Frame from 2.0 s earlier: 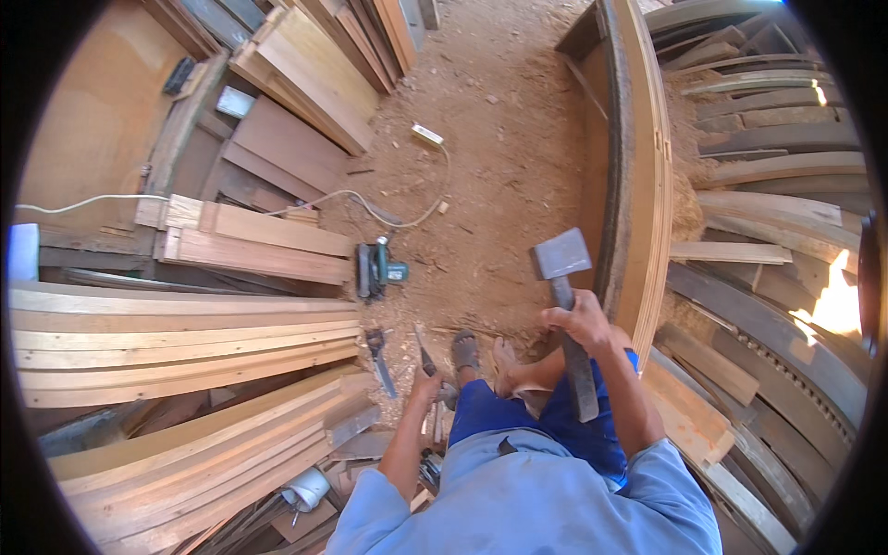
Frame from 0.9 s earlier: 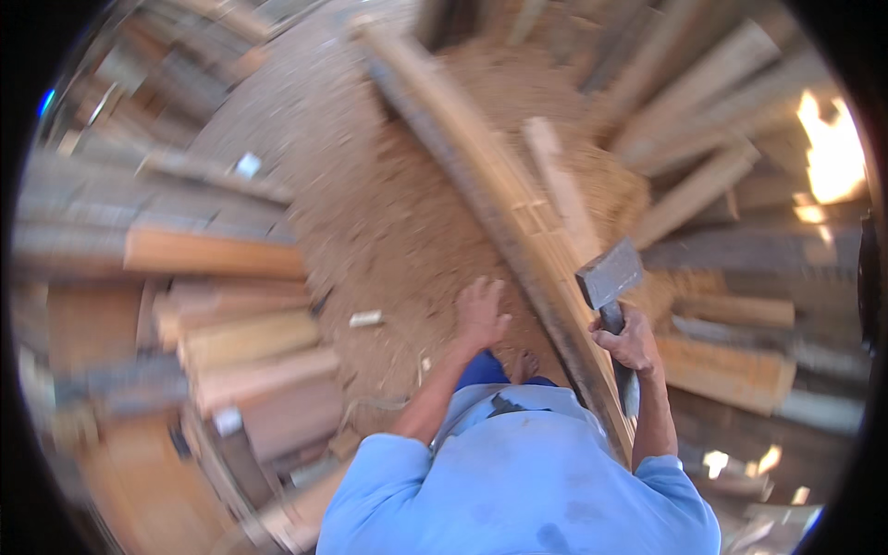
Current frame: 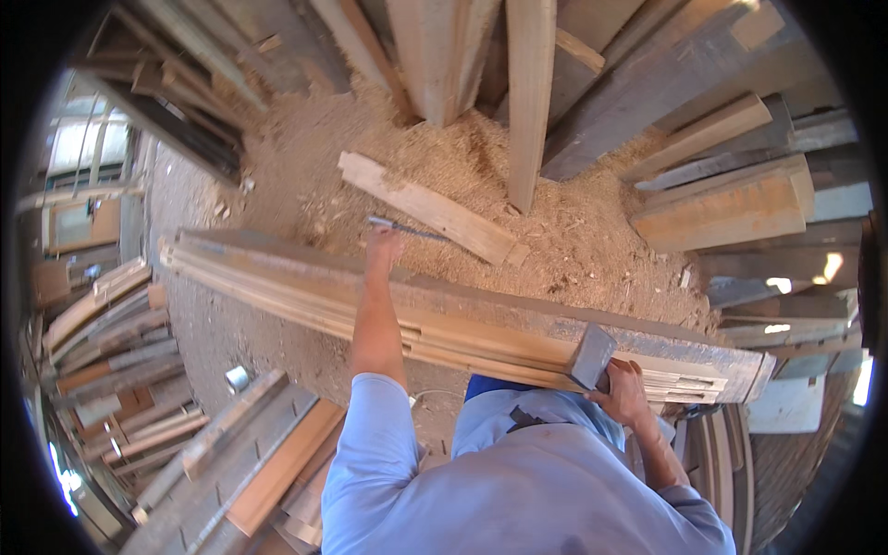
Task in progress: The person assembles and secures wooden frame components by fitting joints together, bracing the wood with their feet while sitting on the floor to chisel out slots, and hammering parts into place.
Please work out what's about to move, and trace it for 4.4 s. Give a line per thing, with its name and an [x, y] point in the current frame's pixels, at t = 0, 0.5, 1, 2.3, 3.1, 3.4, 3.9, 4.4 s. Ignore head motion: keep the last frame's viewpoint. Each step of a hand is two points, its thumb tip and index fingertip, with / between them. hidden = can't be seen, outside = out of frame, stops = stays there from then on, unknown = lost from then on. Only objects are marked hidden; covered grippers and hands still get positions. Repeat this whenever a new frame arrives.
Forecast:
heavy dark hammer: [598, 366] [607, 392] [597, 384] [760, 491] [778, 497] [791, 504] [782, 457] [738, 463]
chisel with pale wooden handle: [398, 226] [415, 234] [386, 243] [739, 390] [733, 388] [729, 396] [710, 401] [653, 406]
left hand: [398, 229]/[398, 230] [420, 231]/[421, 237] [386, 224]/[388, 229] [744, 397]/[751, 381] [741, 397]/[737, 391] [732, 406]/[731, 405] [713, 410]/[714, 406] [665, 409]/[664, 405]
right hand: [590, 400]/[603, 375] [588, 401]/[599, 385] [580, 398]/[595, 373] [752, 492]/[752, 485] [771, 496]/[770, 491] [786, 493]/[788, 487] [764, 468]/[769, 460] [726, 464]/[725, 463]

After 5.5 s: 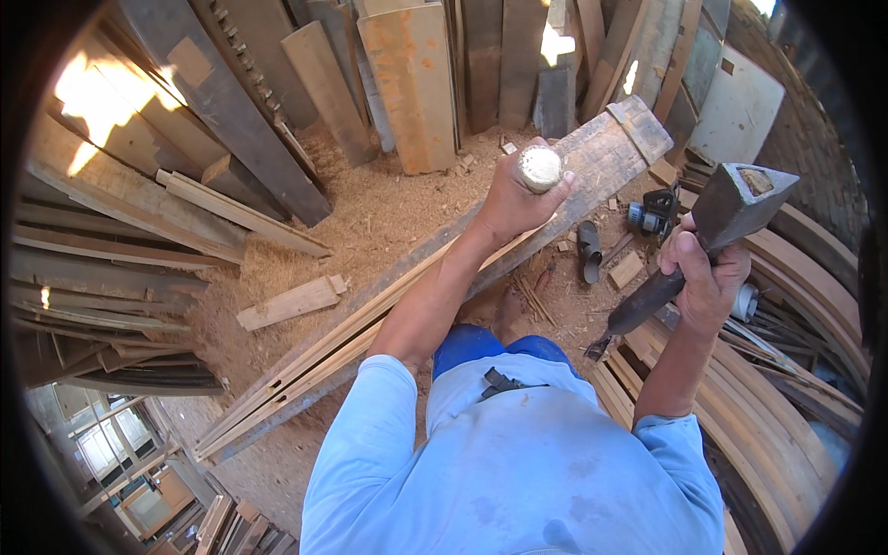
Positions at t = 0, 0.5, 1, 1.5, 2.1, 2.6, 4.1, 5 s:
heavy dark hammer: [715, 233] [612, 164] [594, 241] [603, 249] [635, 201] [676, 215] [607, 258] [612, 342]
chisel with pale wooden handle: [536, 175] [551, 209] [599, 161] [593, 179] [453, 210] [497, 256] [412, 292] [583, 377]
left hand: [576, 177]/[556, 175] [580, 207]/[564, 183] [612, 177]/[613, 158] [605, 195]/[603, 175] [487, 198]/[470, 192] [531, 256]/[514, 249] [419, 297]/[401, 297] [484, 267]/[496, 226]
right hand: [685, 234]/[686, 220] [615, 204]/[621, 200] [580, 173]/[576, 170] [592, 230]/[592, 235] [608, 203]/[606, 204] [630, 241]/[634, 233] [583, 260]/[579, 259] [597, 349]/[603, 346]

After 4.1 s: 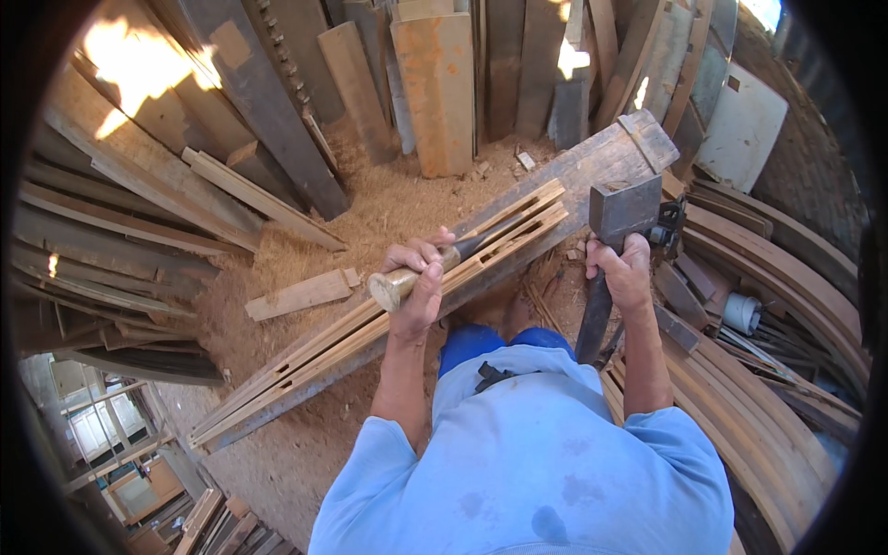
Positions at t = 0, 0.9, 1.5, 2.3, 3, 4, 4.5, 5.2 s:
heavy dark hammer: [616, 243] [619, 346] [627, 365] [541, 313] [604, 208] [607, 197] [608, 189] [608, 189]
chisel with pale wooden handle: [437, 264] [610, 374] [610, 394] hidden hidden hidden hidden hidden
long grooved wooden rail with mortises: [372, 330] [372, 330] [372, 330] [372, 330] [294, 375] [312, 397] [337, 369] [336, 350]
left hand: [444, 270]/[427, 268] [499, 261]/[512, 222] [486, 258]/[501, 236] [368, 388]/[355, 370] [333, 349]/[342, 353] [311, 412]/[311, 389] [308, 382]/[313, 380] [301, 386]/[315, 382]
right hand: [594, 246]/[591, 245] [603, 353]/[609, 351] [614, 370]/[620, 371] [548, 277]/[546, 279] [604, 202]/[605, 199] [620, 212]/[616, 206] [587, 207]/[583, 211] [565, 214]/[560, 223]

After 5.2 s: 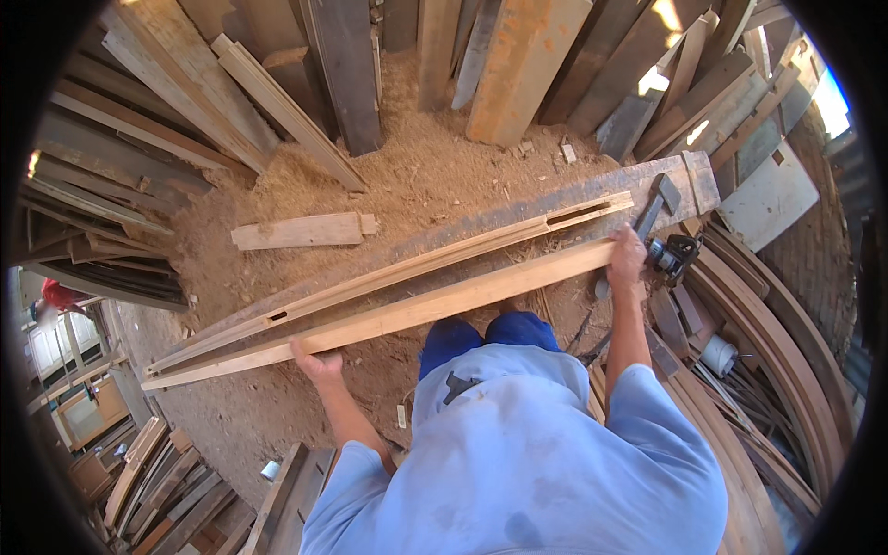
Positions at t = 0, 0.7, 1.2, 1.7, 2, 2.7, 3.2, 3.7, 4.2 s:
long grooved wooden rail with mortises: [388, 319] [379, 319] [415, 332] [410, 354] [424, 358] [418, 355] [428, 357] [460, 361] [479, 326]
left hand: [293, 337]/[306, 332] [312, 320]/[315, 326] [321, 362]/[326, 343] [320, 356]/[323, 358] [337, 358]/[341, 362] [424, 343]/[439, 337] [401, 357]/[414, 344] [465, 371]/[443, 346] [505, 326]/[508, 314]
right hand: [620, 224]/[613, 231] [615, 220]/[597, 230] [619, 256]/[608, 262] [680, 251]/[669, 258] [697, 259]/[684, 265] [748, 282]/[738, 276] [689, 308]/[687, 300] [651, 326]/[647, 329] [628, 316]/[624, 316]

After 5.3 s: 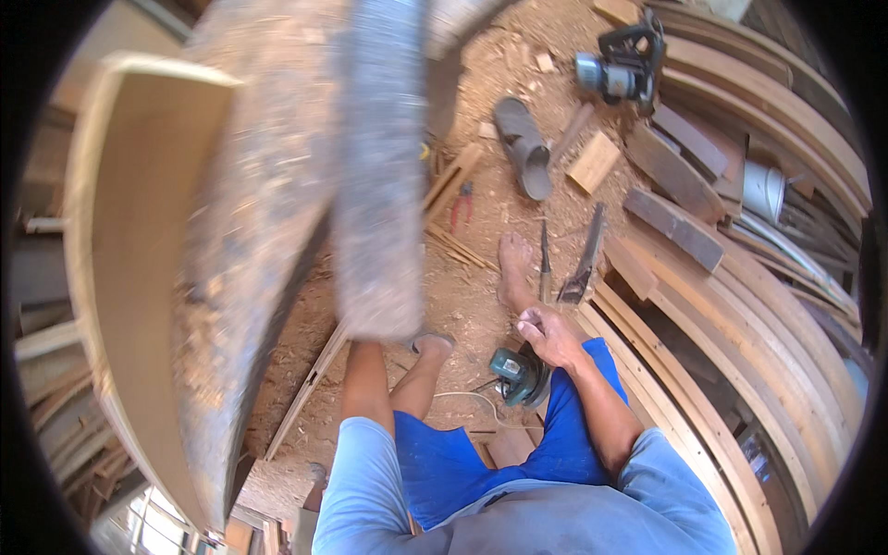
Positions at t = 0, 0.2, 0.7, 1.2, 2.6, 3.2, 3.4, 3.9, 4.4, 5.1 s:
wide orange-stained board with tenons: [93, 89] [93, 89] [93, 89] [93, 89] [66, 140] hidden hidden hidden hidden [648, 189]
left hand: [383, 288]/[365, 271] [392, 326]/[375, 311] [241, 443]/[224, 449] [275, 381]/[284, 397] [265, 413]/[288, 425] unknown
right hand: [519, 327]/[523, 324] [531, 324]/[536, 312] [396, 173]/[440, 90] unknown

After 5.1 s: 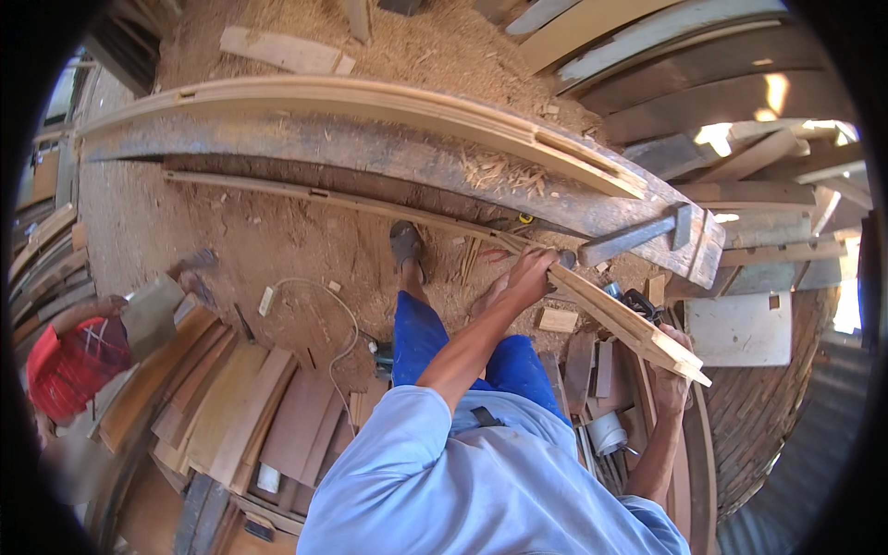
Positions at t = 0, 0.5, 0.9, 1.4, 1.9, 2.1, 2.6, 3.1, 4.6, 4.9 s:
wide orange-stained board with tenons: [617, 316] [596, 279] [593, 260] [570, 248] [577, 238] [579, 236] [591, 244] stops
left hand: [544, 271]/[556, 259] [534, 258]/[544, 244] [530, 251]/[539, 232] [520, 243]/[524, 228] [525, 244]/[515, 218] [528, 246]/[514, 215] [461, 265]/[447, 248] [391, 305]/[380, 299] [385, 272]/[380, 265] [290, 265]/[292, 264]
right hand: [658, 357]/[666, 330] [648, 310]/[656, 293] [645, 295]/[652, 282] [627, 280]/[638, 265] [629, 268]/[636, 260] [621, 267]/[624, 261] [633, 276]/[648, 251] [673, 219]/[690, 179] [460, 201]/[478, 167] [452, 208]/[492, 161]

